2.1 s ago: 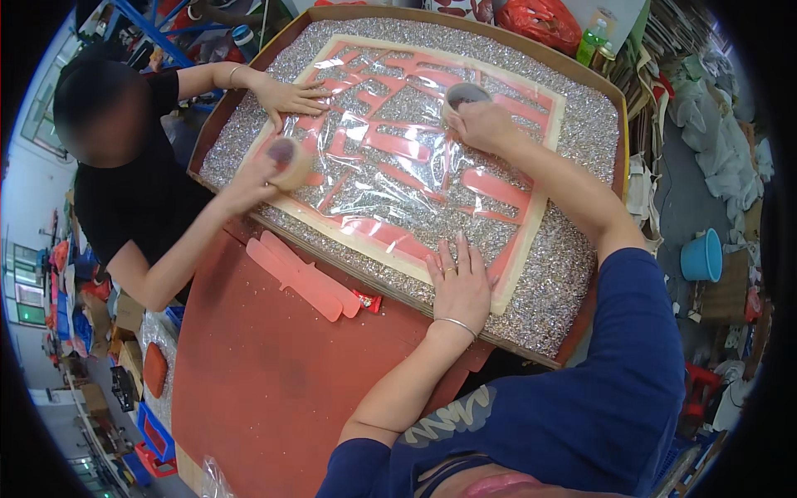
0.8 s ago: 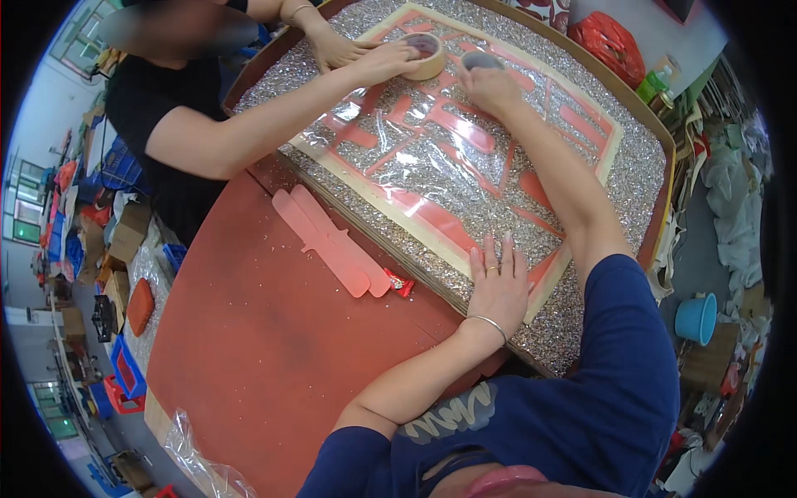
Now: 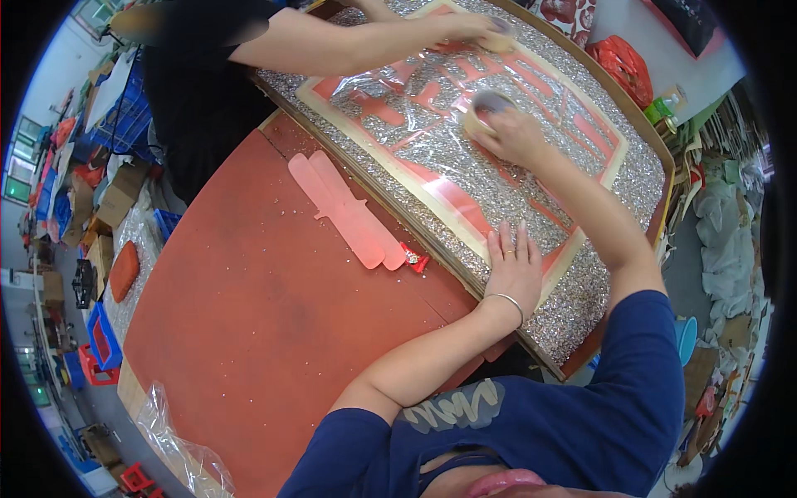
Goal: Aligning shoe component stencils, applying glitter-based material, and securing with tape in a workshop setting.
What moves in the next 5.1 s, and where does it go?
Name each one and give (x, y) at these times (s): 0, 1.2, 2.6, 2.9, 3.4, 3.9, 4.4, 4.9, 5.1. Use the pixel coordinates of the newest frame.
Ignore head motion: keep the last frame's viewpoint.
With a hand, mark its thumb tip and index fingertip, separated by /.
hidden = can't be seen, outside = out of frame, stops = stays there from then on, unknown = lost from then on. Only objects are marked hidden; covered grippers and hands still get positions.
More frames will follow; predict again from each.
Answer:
roll of beige tape: (489, 115) (461, 152) (560, 123) (571, 223) (526, 191) (441, 117) (526, 214) (550, 205) (593, 164)
left hand: (536, 272)/(527, 237) (539, 273)/(532, 239) (530, 274)/(518, 242) (530, 275)/(518, 244) (456, 203)/(441, 190) (447, 210)/(432, 180) (467, 207)/(435, 179) (477, 218)/(435, 180) (477, 218)/(440, 182)
right hand: (476, 135)/(491, 130) (457, 186)/(467, 175) (553, 138)/(560, 141) (562, 241)/(569, 231) (515, 221)/(528, 214) (430, 147)/(445, 147) (513, 254)/(527, 248) (544, 223)/(551, 211) (574, 174)/(582, 177)

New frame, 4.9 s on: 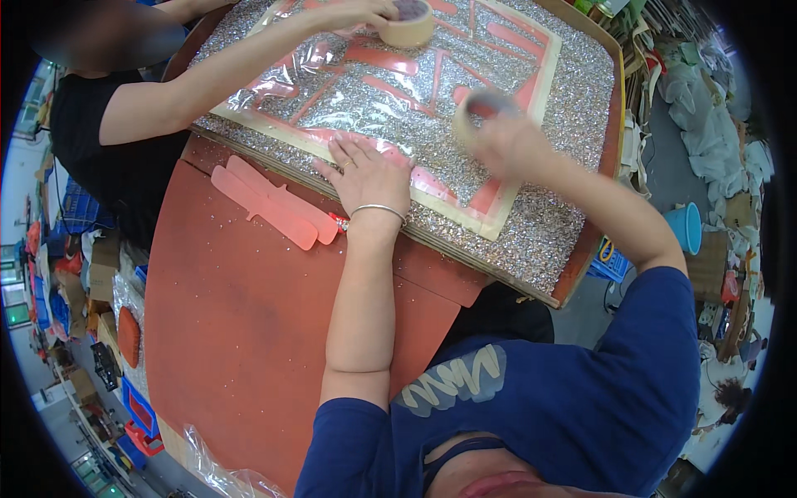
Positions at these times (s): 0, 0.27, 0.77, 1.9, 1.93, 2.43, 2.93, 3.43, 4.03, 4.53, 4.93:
roll of beige tape: (484, 122) (522, 66) (515, 48) (532, 40) (535, 39) (511, 16) (402, 0) outside (339, 96) (440, 38) (519, 73)
left hand: (408, 161)/(352, 139) (407, 161)/(357, 139) (487, 176)/(482, 166) (475, 194)/(469, 159) stops
right hand: (483, 143)/(488, 128) (503, 83)/(516, 83) (494, 58)/(508, 63) (528, 50)/(537, 47) (529, 48)/(541, 47) (485, 23)/(497, 27) (396, 20)/(406, 14) (430, 16)/(443, 13) (335, 130)/(352, 104) (424, 56)/(442, 49) (503, 98)/(506, 72)

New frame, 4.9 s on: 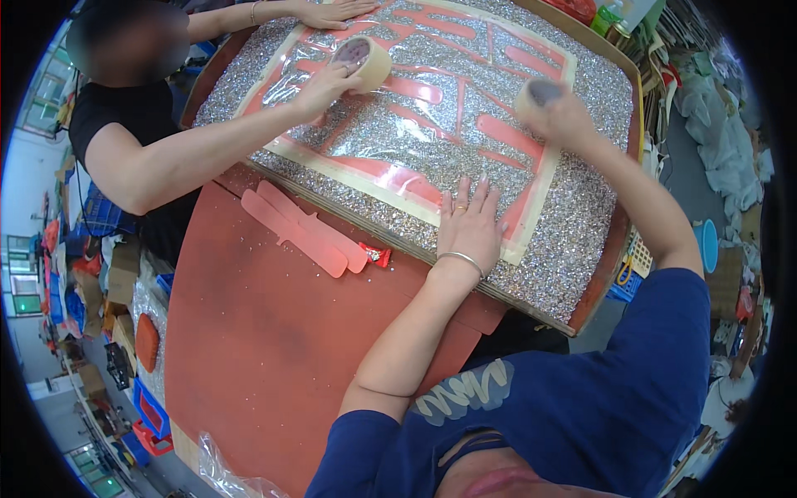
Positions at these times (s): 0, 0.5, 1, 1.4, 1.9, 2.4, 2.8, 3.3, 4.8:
roll of beige tape: (542, 102) (464, 31) (500, 165) (405, 135) (477, 161) (513, 126) (442, 69) (434, 9) (558, 86)
left hand: (503, 222)/(493, 188) (503, 223)/(493, 189) (478, 211)/(473, 194) (406, 194)/(375, 163) (428, 189)/(390, 165) (449, 199)/(393, 161) (448, 199)/(404, 161) (455, 200)/(410, 165) (442, 202)/(406, 167)
right hand: (526, 128)/(529, 101) (446, 42)/(467, 44) (494, 200)/(507, 174) (402, 166)/(424, 151) (479, 189)/(490, 177) (498, 150)/(508, 136) (431, 86)/(446, 85) (418, 27)/(438, 20) (545, 107)/(552, 95)

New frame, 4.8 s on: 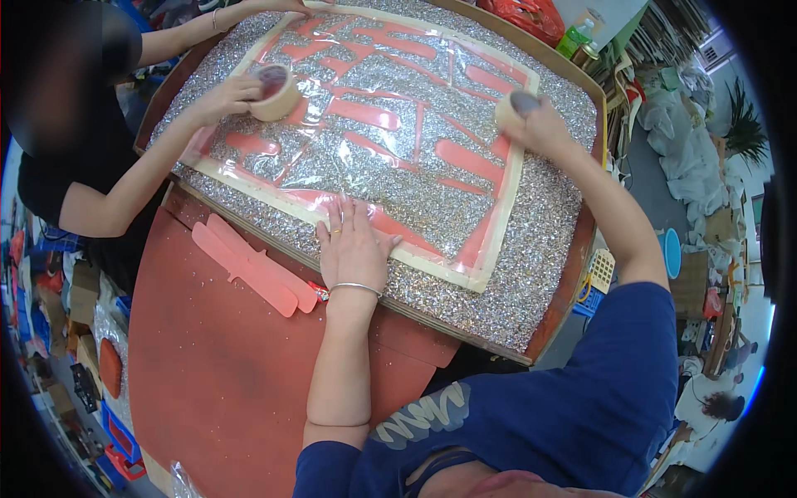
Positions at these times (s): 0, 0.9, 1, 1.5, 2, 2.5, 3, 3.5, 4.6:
roll of beige tape: (519, 112) (386, 291) (346, 329) (343, 337) stops
orange stencil sheet with glitter film: (371, 127) (371, 127) (371, 127) (360, 88) (353, 80) (490, 59) (465, 46) (274, 226) (244, 419)
left hand: (393, 237)/(356, 201) (316, 277)/(315, 260) (297, 319)/(294, 302) (325, 431)/(301, 425) (318, 402)/(291, 391) unknown
right hand: (504, 133)/(512, 120) (401, 315)/(414, 289) (370, 354)/(374, 325) (530, 78)/(572, 78) (508, 68)/(501, 67) (662, 81)/(661, 64) (451, 181)/(436, 124) (418, 152)/(388, 113) (362, 454)/(322, 453)

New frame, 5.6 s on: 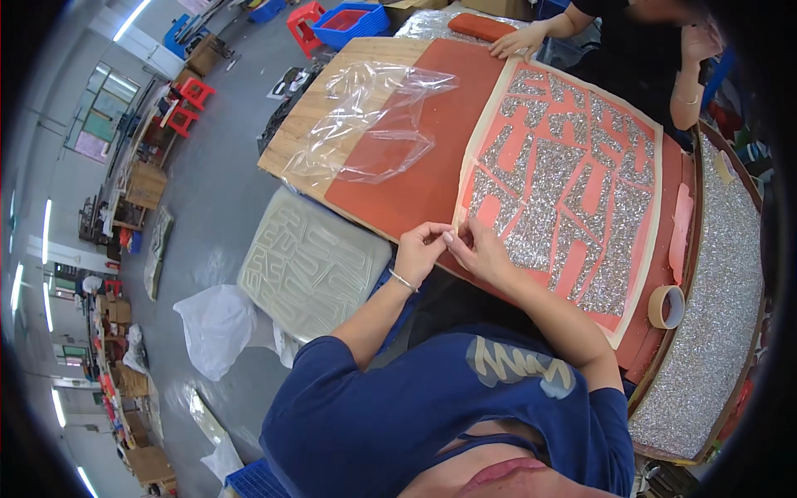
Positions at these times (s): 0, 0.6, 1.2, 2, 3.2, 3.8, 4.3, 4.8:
orange stencil sheet with glitter film: (564, 187) (568, 189) (572, 189) (580, 188) (582, 189) (573, 190) stops
left hand: (447, 233)/(448, 227) (447, 234)/(451, 230) (446, 229)/(447, 229) (439, 221)/(446, 224) (448, 206)/(450, 212) (430, 213)/(432, 206) (437, 215)/(445, 210) (433, 211)/(441, 204)
right hand: (447, 237)/(459, 237) (451, 236)/(459, 242) (451, 234)/(453, 243) (459, 224)/(460, 237) (454, 220)/(461, 229) (478, 213)/(483, 231) (453, 242)/(468, 236) (484, 217)/(486, 230)

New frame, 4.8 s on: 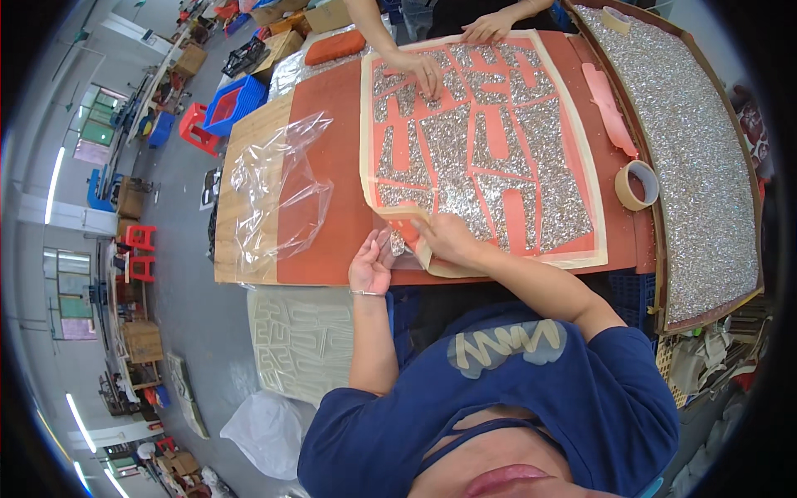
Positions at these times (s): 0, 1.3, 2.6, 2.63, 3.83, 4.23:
left hand: (370, 241)/(375, 230) (360, 247)/(375, 229) (367, 249)/(364, 236) (386, 250)/(382, 237) (387, 183)/(390, 176) (371, 177)/(382, 170)
right hand: (411, 222)/(423, 231) (409, 234)/(424, 230) (455, 195)/(463, 204) (447, 208)/(454, 215) (398, 203)/(399, 188) (395, 175)/(392, 161)

